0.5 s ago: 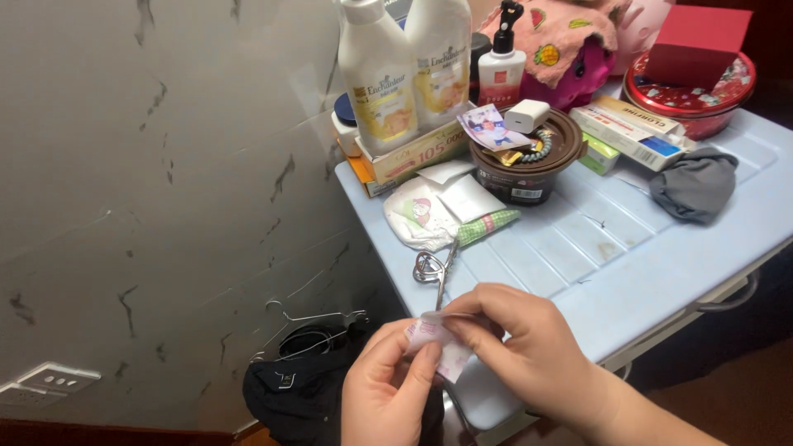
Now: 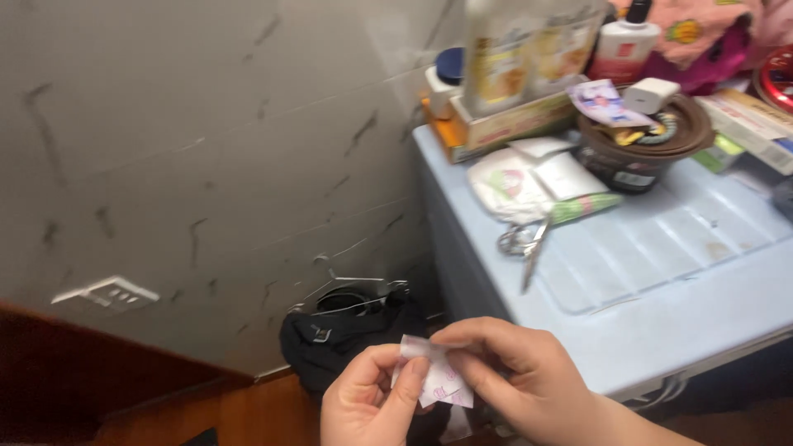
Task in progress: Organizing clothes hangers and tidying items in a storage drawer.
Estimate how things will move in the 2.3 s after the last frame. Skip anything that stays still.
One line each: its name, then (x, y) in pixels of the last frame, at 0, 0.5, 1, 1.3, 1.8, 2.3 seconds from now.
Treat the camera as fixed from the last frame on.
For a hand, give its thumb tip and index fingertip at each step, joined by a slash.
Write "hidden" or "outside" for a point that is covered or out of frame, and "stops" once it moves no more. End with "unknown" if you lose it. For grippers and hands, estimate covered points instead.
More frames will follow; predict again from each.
small white and pink paper wrapper: (434, 374) outside outside (110, 423) (23, 369) hidden
left hand: (420, 366)/(422, 355) outside outside outside/(49, 432) (25, 369)/(28, 351) (125, 320)/(130, 299)
right hand: (464, 361)/(444, 340) outside outside (117, 416)/(100, 419) (5, 389)/(16, 385) (45, 385)/(44, 375)

